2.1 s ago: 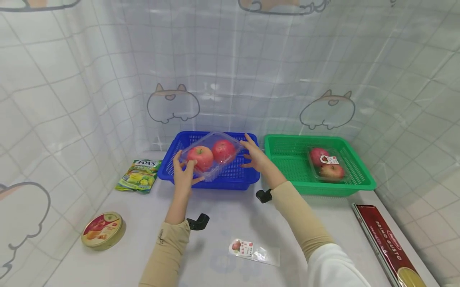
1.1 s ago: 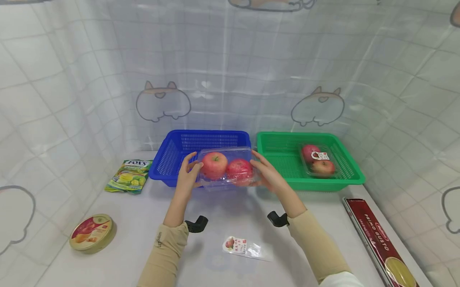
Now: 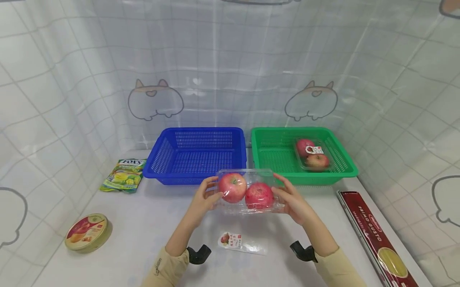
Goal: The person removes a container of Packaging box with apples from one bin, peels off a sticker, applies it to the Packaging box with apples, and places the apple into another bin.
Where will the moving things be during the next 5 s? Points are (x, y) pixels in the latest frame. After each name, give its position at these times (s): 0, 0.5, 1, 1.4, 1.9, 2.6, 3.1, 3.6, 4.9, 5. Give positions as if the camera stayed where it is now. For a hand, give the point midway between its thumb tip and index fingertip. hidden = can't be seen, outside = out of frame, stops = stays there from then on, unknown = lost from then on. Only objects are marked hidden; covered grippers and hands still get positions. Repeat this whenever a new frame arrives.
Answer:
clear plastic box of two apples: (246, 191) (246, 203) stops
clear sticker backing sheet: (244, 244) (244, 244) (244, 244) (244, 244) (244, 244) (243, 248) (242, 250) (238, 247) (239, 250) (239, 251)
left hand: (214, 186) (215, 198) (216, 200) (214, 201) (209, 210) (208, 218) (208, 219) (216, 238) (221, 233) (219, 234)
right hand: (267, 183) (266, 194) (263, 195) (263, 195) (269, 197) (235, 247) (238, 250) (233, 248) (221, 244) (222, 243)

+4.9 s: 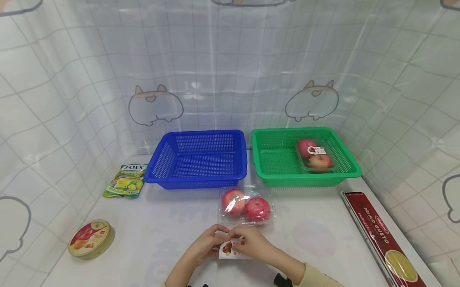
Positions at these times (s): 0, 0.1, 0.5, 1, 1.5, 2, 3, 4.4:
white and red fruit sticker: (230, 249) (230, 250) (230, 251) (230, 242) (244, 205) (247, 202) stops
left hand: (222, 238) (220, 238) (220, 239) (215, 238) (213, 239) (208, 232) (235, 208) (229, 197)
right hand: (222, 248) (223, 248) (220, 250) (226, 241) (244, 203) (246, 197) (246, 198) (251, 197)

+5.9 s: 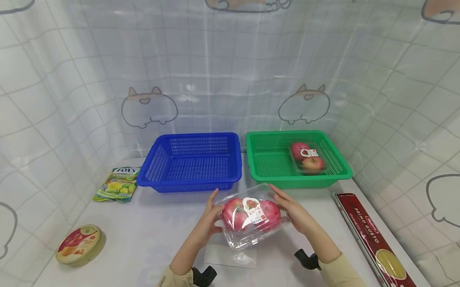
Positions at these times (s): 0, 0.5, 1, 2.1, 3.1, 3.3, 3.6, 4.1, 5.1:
clear plastic box of two apples: (252, 216) (261, 224) (260, 219) (253, 180) (269, 161) (270, 158) (271, 156) (277, 150) (272, 160)
white and red fruit sticker: (254, 210) (264, 216) (262, 210) (254, 173) (272, 155) (273, 153) (275, 150) (280, 142) (273, 155)
left hand: (215, 199) (231, 211) (232, 212) (228, 184) (249, 164) (252, 161) (252, 160) (252, 165) (252, 169)
right hand: (266, 192) (264, 189) (260, 183) (267, 182) (285, 164) (286, 161) (288, 157) (291, 151) (283, 159)

